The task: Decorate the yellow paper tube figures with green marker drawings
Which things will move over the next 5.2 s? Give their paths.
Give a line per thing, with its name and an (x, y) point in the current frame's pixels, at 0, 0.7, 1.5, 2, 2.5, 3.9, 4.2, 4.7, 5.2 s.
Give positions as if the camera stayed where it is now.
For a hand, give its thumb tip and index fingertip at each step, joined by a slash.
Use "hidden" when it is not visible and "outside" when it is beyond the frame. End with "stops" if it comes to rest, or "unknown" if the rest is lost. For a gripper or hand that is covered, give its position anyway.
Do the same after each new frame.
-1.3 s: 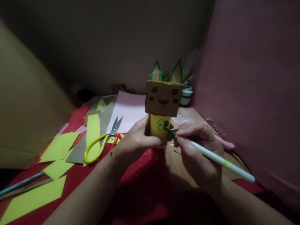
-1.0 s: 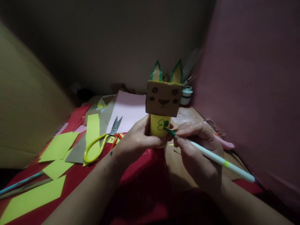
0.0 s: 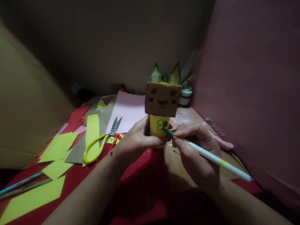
left hand: (168, 144)/(168, 125) (168, 145)/(167, 124) (168, 145)/(167, 123) (170, 142)/(168, 122) (171, 142)/(168, 123) (168, 144)/(170, 120) (170, 142)/(172, 119) (168, 144)/(172, 121) (171, 143)/(171, 122)

